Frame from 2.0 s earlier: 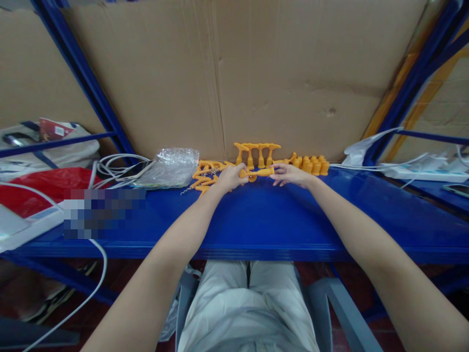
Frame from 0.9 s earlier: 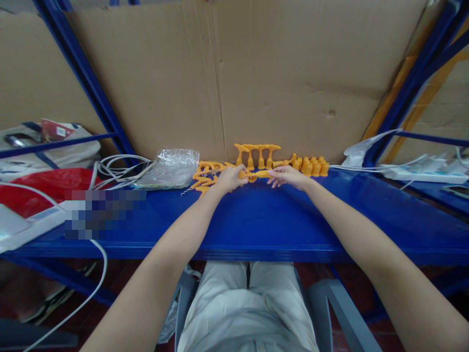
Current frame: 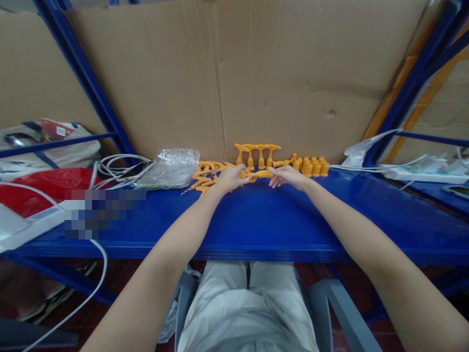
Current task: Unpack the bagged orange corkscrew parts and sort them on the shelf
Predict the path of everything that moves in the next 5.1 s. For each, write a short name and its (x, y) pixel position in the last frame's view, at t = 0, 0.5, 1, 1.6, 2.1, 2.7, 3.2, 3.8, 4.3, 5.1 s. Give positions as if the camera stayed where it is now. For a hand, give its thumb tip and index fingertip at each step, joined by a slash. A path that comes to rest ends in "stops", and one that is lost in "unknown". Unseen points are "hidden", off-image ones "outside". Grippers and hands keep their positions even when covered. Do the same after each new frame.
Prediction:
orange corkscrew with fitted sleeve: (258, 174) (258, 169) (250, 157) (245, 174) (249, 174) stops
orange T-handle corkscrew: hidden hidden (222, 190) (222, 190) (222, 190) (222, 190) (220, 187) (218, 183) (225, 186) (238, 193)
left hand: (248, 178)/(245, 173) (250, 175)/(247, 163) (231, 173)/(235, 171) (233, 175)/(237, 174) (230, 175)/(234, 173) (215, 189)/(219, 187) (218, 189)/(222, 182) (227, 178)/(223, 175) (231, 187)/(230, 179) (232, 187)/(231, 179)
right hand: (264, 167)/(269, 179) (269, 161)/(268, 166) (248, 158)/(254, 154) (245, 177)/(244, 172) (247, 181)/(245, 171) (247, 180)/(251, 173) (246, 179)/(252, 178) (245, 180)/(250, 177) (263, 163)/(263, 159) (305, 172)/(303, 163)

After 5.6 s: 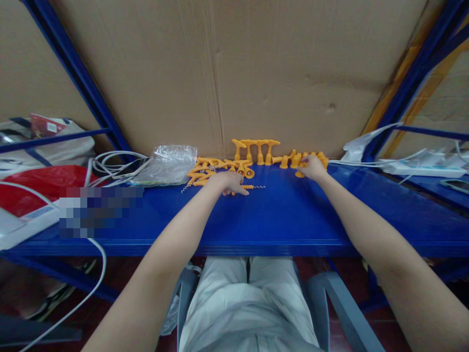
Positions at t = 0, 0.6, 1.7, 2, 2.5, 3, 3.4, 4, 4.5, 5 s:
orange T-handle corkscrew: (243, 187) (254, 185) (254, 173) (253, 172) stops
orange corkscrew sleeve: (301, 170) (286, 174) (272, 172) (270, 171) stops
left hand: (248, 193)/(239, 191) (249, 187)/(253, 186) (251, 177)/(251, 170) (250, 175)/(249, 171) (246, 176)/(247, 171) (244, 176)/(244, 171) (245, 176)/(247, 171) stops
right hand: (297, 167)/(298, 161) (285, 175)/(280, 174) (270, 175)/(264, 166) (270, 174)/(262, 166) (268, 174)/(260, 168) (267, 176)/(268, 167) (270, 162)/(274, 170) (274, 157)/(273, 176) (271, 163)/(274, 173) (270, 172)/(270, 169)

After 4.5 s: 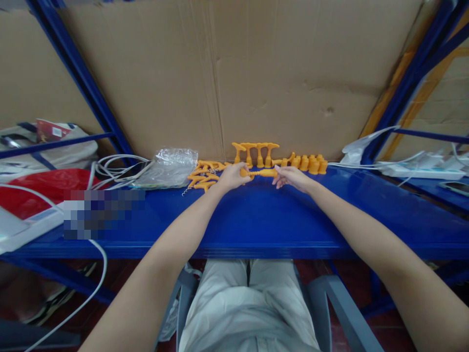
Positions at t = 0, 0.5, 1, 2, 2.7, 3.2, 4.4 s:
orange T-handle corkscrew: (249, 173) (249, 173) (250, 174) (250, 174) (250, 175) (252, 164) (249, 167)
orange corkscrew sleeve: (268, 173) (268, 173) (269, 173) (269, 174) (267, 175) (270, 164) (255, 173)
left hand: (246, 178)/(247, 172) (247, 178)/(248, 173) (247, 178)/(248, 172) (246, 179)/(248, 172) (247, 179)/(248, 172) (243, 171)/(241, 154) (232, 177)/(233, 173)
right hand: (271, 166)/(274, 176) (269, 175)/(270, 171) (270, 165)/(277, 176) (271, 163)/(272, 179) (269, 172)/(267, 174) (271, 161)/(278, 162) (258, 178)/(251, 165)

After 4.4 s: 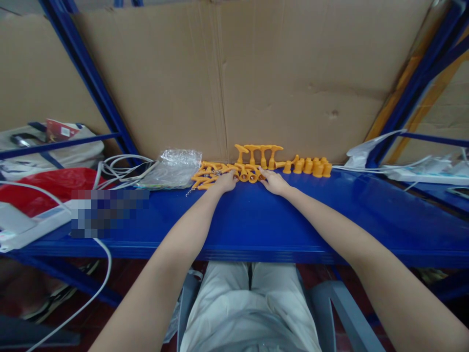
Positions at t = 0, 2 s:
orange T-handle corkscrew: (206, 186) (224, 187)
left hand: (236, 178)/(236, 174) (222, 184)/(225, 182)

